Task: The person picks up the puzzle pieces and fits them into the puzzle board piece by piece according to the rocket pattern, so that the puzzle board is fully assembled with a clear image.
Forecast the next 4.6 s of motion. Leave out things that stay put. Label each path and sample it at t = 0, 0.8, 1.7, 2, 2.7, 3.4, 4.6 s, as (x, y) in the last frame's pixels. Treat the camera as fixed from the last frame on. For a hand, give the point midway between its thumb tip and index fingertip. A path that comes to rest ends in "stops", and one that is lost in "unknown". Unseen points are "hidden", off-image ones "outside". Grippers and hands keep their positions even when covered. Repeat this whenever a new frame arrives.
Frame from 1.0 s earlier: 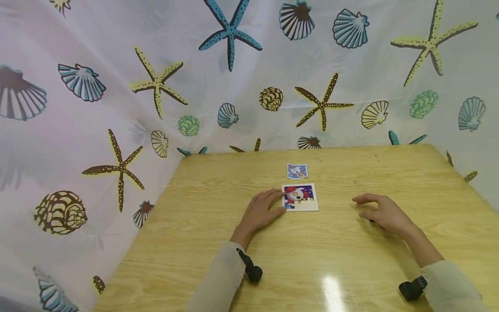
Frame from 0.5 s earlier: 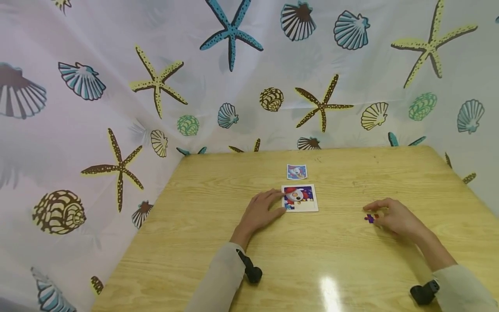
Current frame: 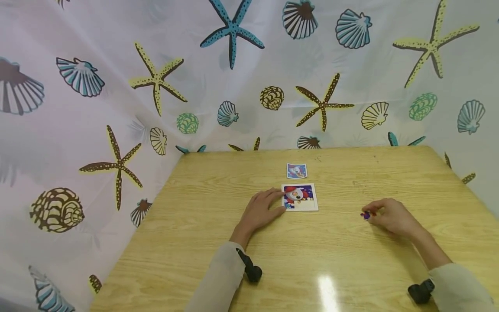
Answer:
purple and red puzzle piece: (366, 215) (335, 203) (315, 201) (307, 202) (297, 204) stops
right hand: (340, 209) (313, 198) (295, 196) (288, 197) (280, 198) stops

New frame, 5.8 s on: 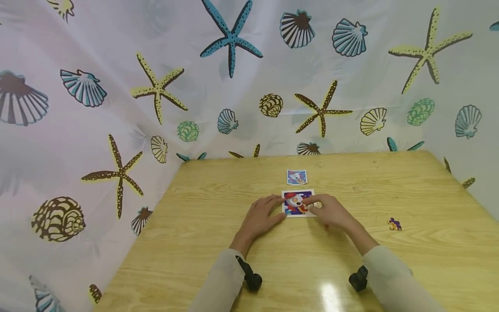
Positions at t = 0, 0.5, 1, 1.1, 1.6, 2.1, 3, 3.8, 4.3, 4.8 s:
purple and yellow puzzle piece: (395, 224) (395, 224) (395, 224) (395, 224) (395, 224) (394, 223) (377, 221) (356, 210) (344, 207) (330, 204)
right hand: (287, 201) (304, 197) (319, 201) (324, 202) (355, 204) (362, 215) (346, 215) (330, 205) (320, 202) (309, 200)

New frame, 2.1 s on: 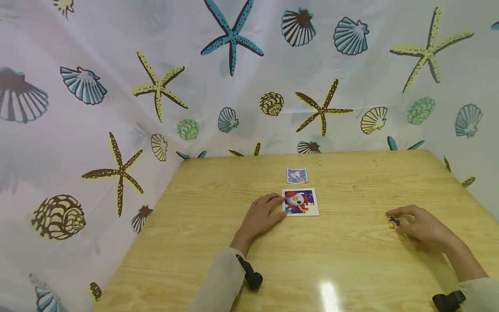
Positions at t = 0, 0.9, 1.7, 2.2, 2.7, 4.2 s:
purple and yellow puzzle piece: (394, 222) (377, 220) (356, 209) (344, 205) (331, 202) (309, 207)
right hand: (362, 214) (347, 214) (331, 204) (320, 200) (309, 199) (289, 204)

